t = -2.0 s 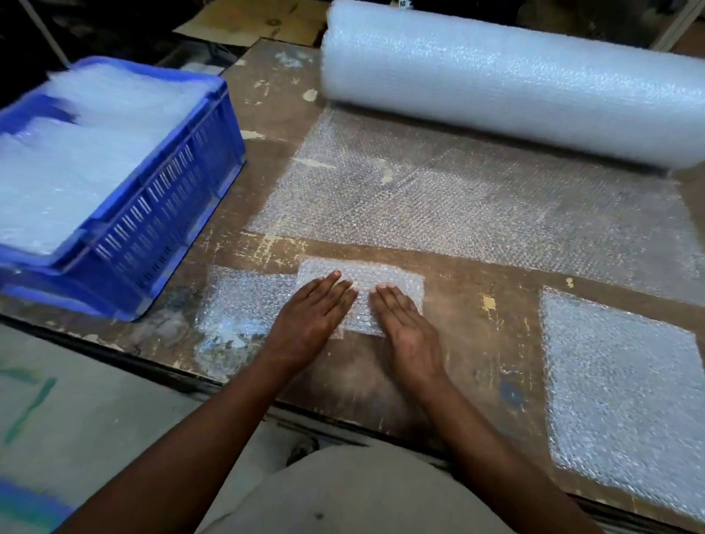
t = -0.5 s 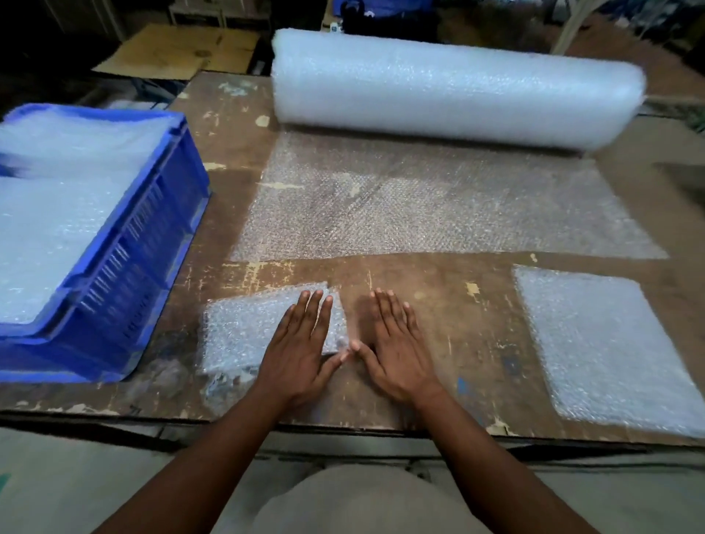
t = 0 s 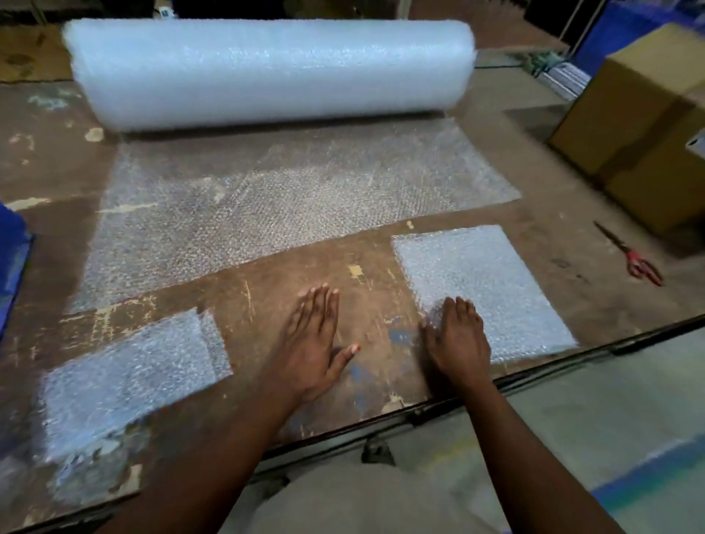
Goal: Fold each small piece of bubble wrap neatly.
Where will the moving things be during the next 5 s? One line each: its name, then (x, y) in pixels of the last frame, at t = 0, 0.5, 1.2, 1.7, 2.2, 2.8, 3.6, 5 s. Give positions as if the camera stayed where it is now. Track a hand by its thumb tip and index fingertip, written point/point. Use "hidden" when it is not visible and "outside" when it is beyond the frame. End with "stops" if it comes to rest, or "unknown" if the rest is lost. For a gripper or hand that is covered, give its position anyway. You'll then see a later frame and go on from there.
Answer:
small bubble wrap piece: (480, 291) (483, 289) (359, 265) (349, 318) (350, 318) (351, 316) (351, 308) (342, 290)
left hand: (352, 343)/(331, 292) (386, 334)/(363, 284) (347, 358)/(330, 293) (318, 410)/(345, 353) (356, 395)/(346, 351) (352, 382)/(350, 350) (337, 369)/(334, 348) (287, 281)/(286, 298)
right hand: (427, 326)/(449, 318) (441, 314)/(446, 317) (393, 260)/(374, 252) (419, 325)/(419, 314) (440, 357)/(427, 345) (438, 347)/(430, 343) (430, 310)/(430, 318) (396, 271)/(406, 270)

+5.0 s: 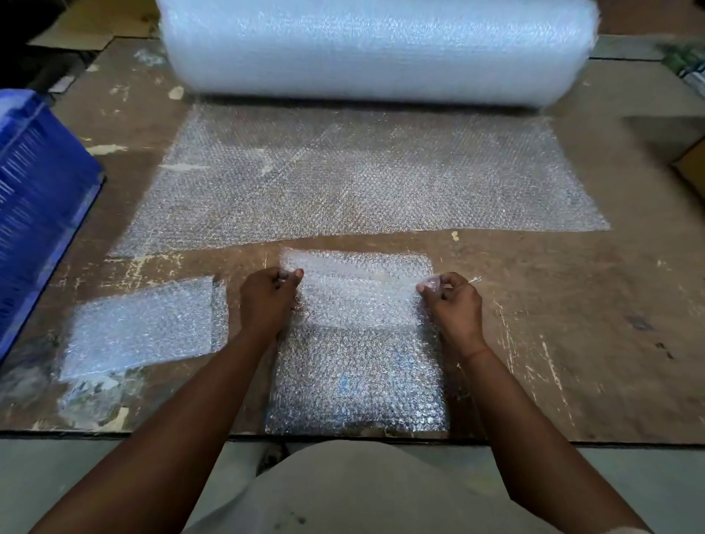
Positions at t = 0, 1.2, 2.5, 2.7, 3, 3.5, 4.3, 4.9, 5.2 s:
small bubble wrap piece: (357, 291) (356, 289) (355, 290) (356, 288) (355, 278) (356, 269) (356, 229) (202, 264) (111, 258)
left hand: (299, 270)/(294, 287) (345, 295)/(327, 260) (342, 319)/(320, 274) (345, 324)/(335, 285) (311, 304)/(330, 263) (318, 297)/(329, 275) (308, 268)/(311, 264) (135, 261)/(137, 245) (19, 264)/(31, 231)
right hand: (419, 285)/(431, 287) (369, 298)/(380, 265) (389, 326)/(384, 314) (393, 313)/(386, 310) (387, 300)/(387, 282) (412, 286)/(404, 291) (409, 260)/(402, 245) (283, 248)/(258, 227) (206, 227)/(178, 218)

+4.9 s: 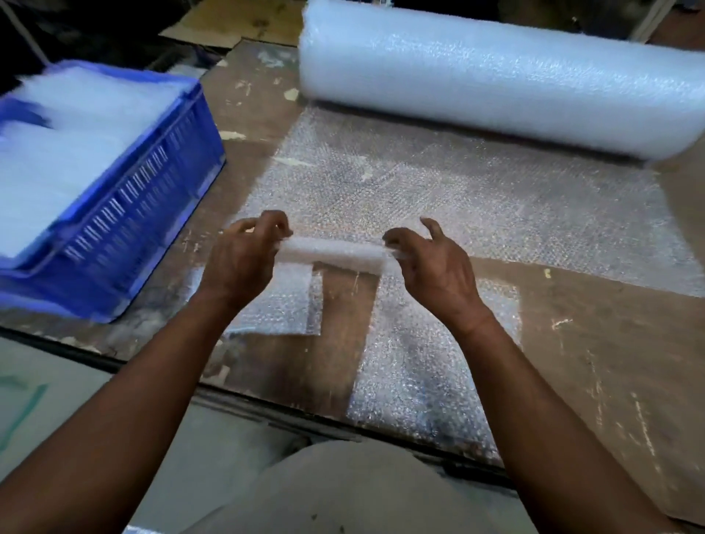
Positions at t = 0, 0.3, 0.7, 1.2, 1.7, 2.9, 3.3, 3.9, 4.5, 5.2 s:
small bubble wrap piece: (333, 253) (265, 233) (249, 266) (242, 297) (242, 297) (253, 299) stops
small bubble wrap piece: (427, 358) (427, 358) (427, 358) (427, 358) (427, 358) (441, 344) (444, 346) (450, 339) (450, 343) (445, 339)
left hand: (271, 240)/(281, 226) (183, 223)/(201, 198) (173, 309)/(199, 281) (221, 333)/(213, 284) (268, 330)/(251, 275) (407, 428)/(414, 402) (420, 433)/(419, 402) (412, 392)/(425, 388) (417, 392)/(412, 388) (363, 383)/(376, 365)
right hand: (403, 253)/(388, 229) (344, 221)/(322, 209) (307, 297)/(287, 282) (252, 336)/(268, 293) (286, 329)/(310, 287) (456, 441)/(456, 425) (466, 421)/(462, 422) (496, 412)/(483, 410) (456, 416)/(469, 386) (508, 426)/(500, 401)

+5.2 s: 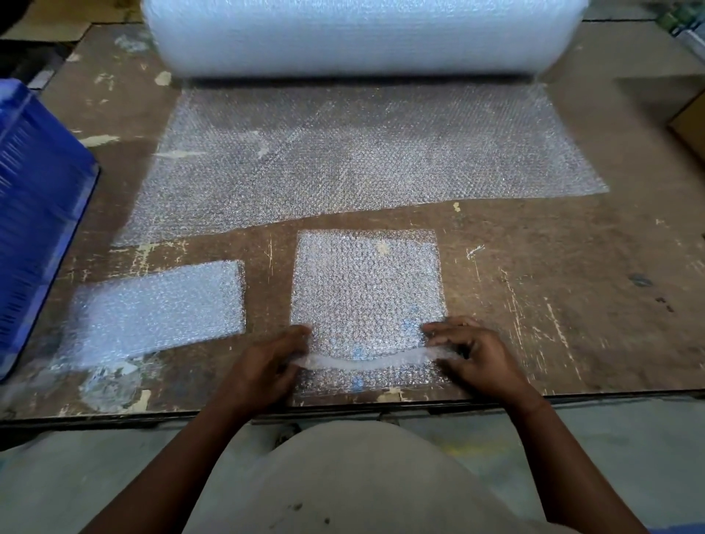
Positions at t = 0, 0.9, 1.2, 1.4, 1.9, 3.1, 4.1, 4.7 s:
small bubble wrap piece: (369, 297) (366, 277) (364, 278) (364, 276) (369, 267) (374, 264) (372, 251) (370, 247)
left hand: (294, 364)/(305, 343) (297, 318)/(271, 305) (277, 336)/(289, 337) (279, 337)/(290, 337) (279, 325)/(299, 326) (326, 349)/(307, 248) (320, 341)/(318, 230) (332, 302)/(315, 211)
right hand: (440, 362)/(426, 341) (440, 316)/(431, 316) (430, 332)/(420, 318) (415, 340)/(418, 311) (413, 339)/(421, 284) (406, 338)/(430, 266) (410, 341)/(425, 252) (404, 305)/(425, 230)

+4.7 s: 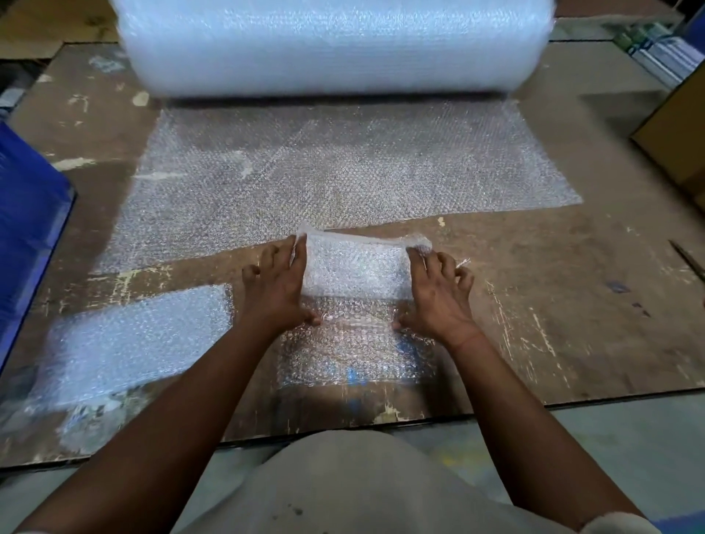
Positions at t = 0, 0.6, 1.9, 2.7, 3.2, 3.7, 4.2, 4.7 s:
small bubble wrap piece: (359, 266) (361, 270) (357, 273) (359, 274) (358, 274) (357, 267) (358, 255) (351, 248)
left hand: (323, 323)/(303, 233) (318, 337)/(304, 239) (301, 289)/(290, 285) (342, 307)/(316, 264) (334, 312)/(329, 280) (310, 290)/(318, 297) (299, 291)/(316, 268) (306, 311)/(324, 231)
right hand: (395, 323)/(413, 248) (385, 327)/(406, 260) (406, 309)/(418, 279) (383, 311)/(409, 274) (383, 315)/(384, 306) (384, 303)/(374, 295) (377, 297)/(379, 299) (384, 278)/(392, 273)

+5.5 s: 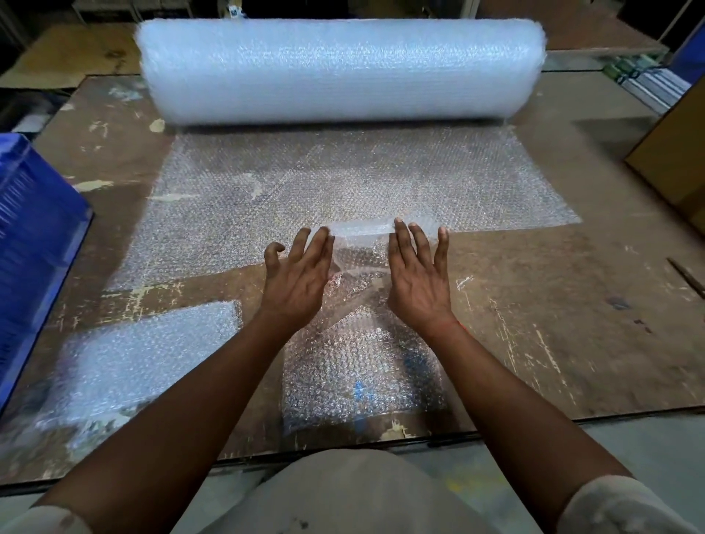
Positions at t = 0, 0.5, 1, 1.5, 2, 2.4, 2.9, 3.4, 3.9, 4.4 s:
small bubble wrap piece: (362, 238) (363, 234) (360, 217) (298, 237) (217, 262) (155, 276) (122, 295) (125, 319) (133, 360) (128, 361)
left hand: (315, 273)/(321, 233) (325, 300)/(324, 221) (326, 258)/(316, 203) (239, 226)/(253, 217) (100, 248)/(148, 250) (94, 290)/(69, 276) (35, 305)/(46, 258) (40, 366)/(68, 311) (77, 423)/(77, 364) (132, 376)/(122, 330)
right hand: (406, 278)/(401, 231) (368, 271)/(399, 217) (392, 253)/(397, 195) (351, 229)/(335, 212) (261, 222)/(248, 221) (221, 253)/(192, 223) (196, 266)/(181, 263) (214, 323)/(172, 305) (186, 388)/(185, 341) (126, 372)/(150, 323)

